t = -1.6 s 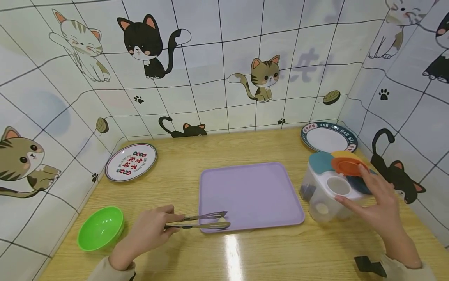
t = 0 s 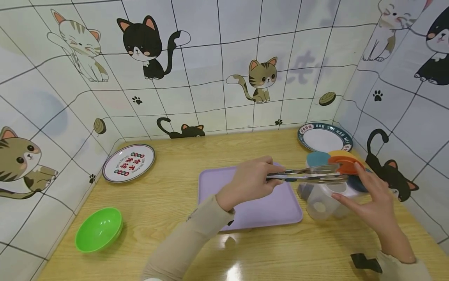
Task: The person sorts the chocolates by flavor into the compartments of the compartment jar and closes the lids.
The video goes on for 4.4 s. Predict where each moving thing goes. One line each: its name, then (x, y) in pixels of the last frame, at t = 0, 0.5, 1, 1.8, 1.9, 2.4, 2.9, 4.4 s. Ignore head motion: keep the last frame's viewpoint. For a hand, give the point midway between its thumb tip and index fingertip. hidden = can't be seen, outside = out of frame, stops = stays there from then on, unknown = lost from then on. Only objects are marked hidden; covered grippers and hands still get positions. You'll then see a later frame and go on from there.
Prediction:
metal tongs: (307, 175) (308, 176) (253, 174) (159, 193) (159, 194) (163, 200) (169, 205) (173, 208)
left hand: (287, 178) (288, 179) (240, 181) (155, 200) (154, 201) (162, 210) (172, 215) (200, 183)

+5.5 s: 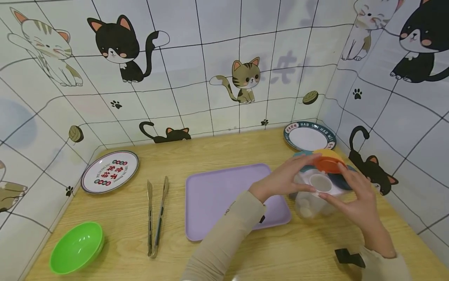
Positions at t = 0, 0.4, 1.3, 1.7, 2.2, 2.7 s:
orange flip lid of the compartment jar: (329, 164) (325, 170) (320, 182) (320, 181) (320, 182) hidden
left hand: (322, 173) (320, 178) (319, 181) stops
right hand: (335, 182) (335, 187) (333, 188) (331, 192) (332, 194) unknown

